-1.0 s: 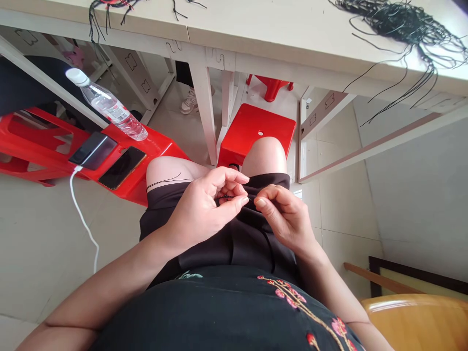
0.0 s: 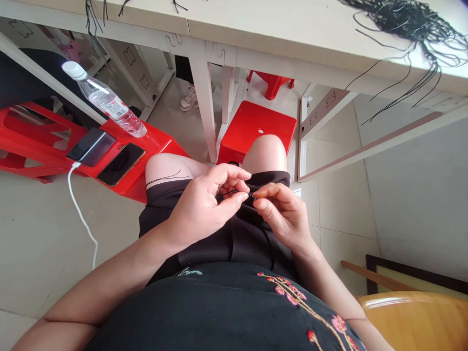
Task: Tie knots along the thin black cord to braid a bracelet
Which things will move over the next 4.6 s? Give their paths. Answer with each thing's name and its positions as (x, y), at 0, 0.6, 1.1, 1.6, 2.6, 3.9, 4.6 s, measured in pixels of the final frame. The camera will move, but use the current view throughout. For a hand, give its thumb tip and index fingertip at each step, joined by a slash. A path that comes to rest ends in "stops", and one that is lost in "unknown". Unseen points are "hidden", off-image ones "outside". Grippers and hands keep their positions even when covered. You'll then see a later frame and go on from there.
thin black cord: (251, 195) (252, 196) (250, 195) (248, 194) (242, 188) (256, 195) (244, 198)
left hand: (243, 197)/(249, 179) (244, 196)/(250, 173) (246, 194)/(247, 173) (244, 195)/(245, 174) (236, 188)/(233, 168) (258, 203)/(246, 194) (250, 190)/(244, 178)
right hand: (258, 199)/(257, 205) (261, 197)/(260, 203) (259, 197)/(257, 199) (253, 201)/(255, 201) (258, 186)/(252, 206) (257, 196)/(255, 203) (245, 217)/(250, 224)

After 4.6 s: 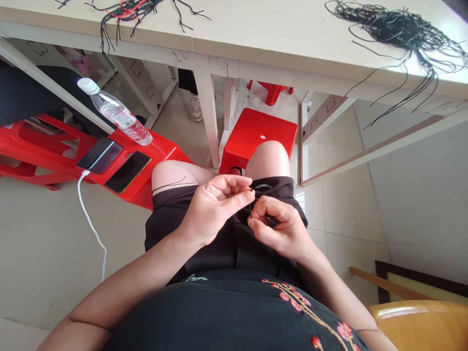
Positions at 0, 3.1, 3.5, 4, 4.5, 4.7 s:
thin black cord: (251, 204) hidden hidden (278, 256) (261, 242) (265, 230)

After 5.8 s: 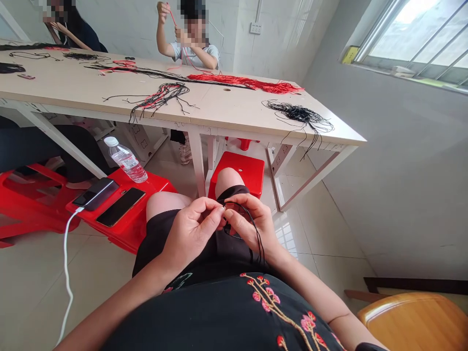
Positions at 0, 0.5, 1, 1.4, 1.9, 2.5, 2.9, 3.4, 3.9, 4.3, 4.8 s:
thin black cord: (233, 206) (233, 205) (215, 208) (205, 180) (201, 160) (222, 153) (223, 152) (220, 154) stops
left hand: (224, 209)/(225, 215) (221, 208)/(223, 216) (204, 196)/(203, 200) (176, 180)/(178, 179) (199, 153)/(197, 157) (220, 157)/(218, 160) (223, 154)/(221, 160) (220, 154)/(219, 158) stops
right hand: (226, 212)/(227, 210) (228, 206)/(229, 218) (234, 205)/(239, 209) (287, 172)/(290, 172) (198, 165)/(199, 168) (228, 145)/(229, 151) (224, 149)/(225, 154) (221, 150)/(225, 158) (222, 155)/(226, 159) (220, 159)/(226, 162) (224, 156)/(227, 159)

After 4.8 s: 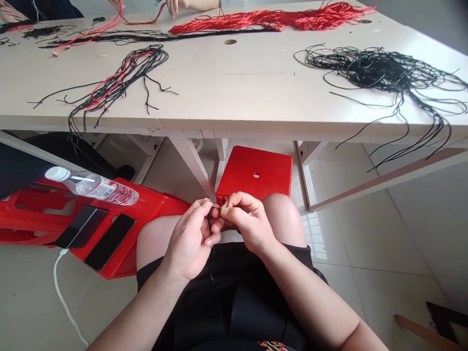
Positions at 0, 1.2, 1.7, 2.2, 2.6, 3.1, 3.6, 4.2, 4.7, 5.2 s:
thin black cord: (217, 207) (213, 208) (209, 212) (193, 210) (209, 215) (213, 219) (212, 219) (211, 215) (212, 210) (215, 221)
left hand: (214, 203)/(214, 207) (213, 218)/(204, 202) (204, 216)/(193, 197) (190, 211)/(173, 201) (206, 216)/(193, 208) (213, 222)/(201, 210) (209, 220)/(199, 210) (206, 218)/(200, 210) (205, 217)/(195, 209) (212, 222)/(202, 213)
right hand: (224, 209)/(232, 213) (223, 208)/(212, 199) (223, 206)/(223, 220) (246, 188)/(252, 178) (214, 219)/(216, 225) (216, 217)/(219, 227) (214, 224)/(217, 229) (236, 198)/(236, 219) (222, 211)/(232, 187) (223, 209)/(231, 220)

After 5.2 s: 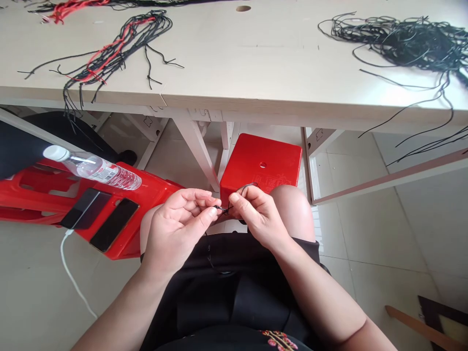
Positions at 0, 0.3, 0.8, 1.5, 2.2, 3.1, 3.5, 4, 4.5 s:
thin black cord: (222, 209) (220, 203) (222, 207) (235, 216) (227, 210) (229, 220) (226, 212) (234, 214) (231, 211)
left hand: (218, 209)/(208, 199) (215, 206)/(205, 197) (220, 212)/(213, 204) (231, 219)/(225, 211) (222, 221)/(218, 200) (221, 222)/(219, 214) (218, 218)/(213, 207) (225, 222)/(225, 215) (223, 221)/(221, 215)
right hand: (231, 196)/(238, 209) (231, 206)/(232, 210) (228, 211)/(222, 215) (242, 214)/(243, 226) (232, 212)/(230, 218) (236, 216)/(237, 229) (233, 213)/(230, 221) (241, 213)/(239, 224) (239, 212)/(239, 224)

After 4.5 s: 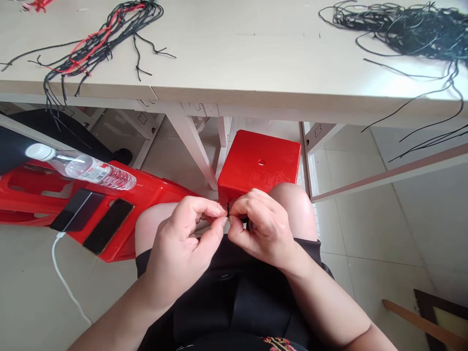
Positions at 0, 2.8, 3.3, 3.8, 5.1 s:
thin black cord: (228, 213) hidden hidden (74, 286) (161, 217)

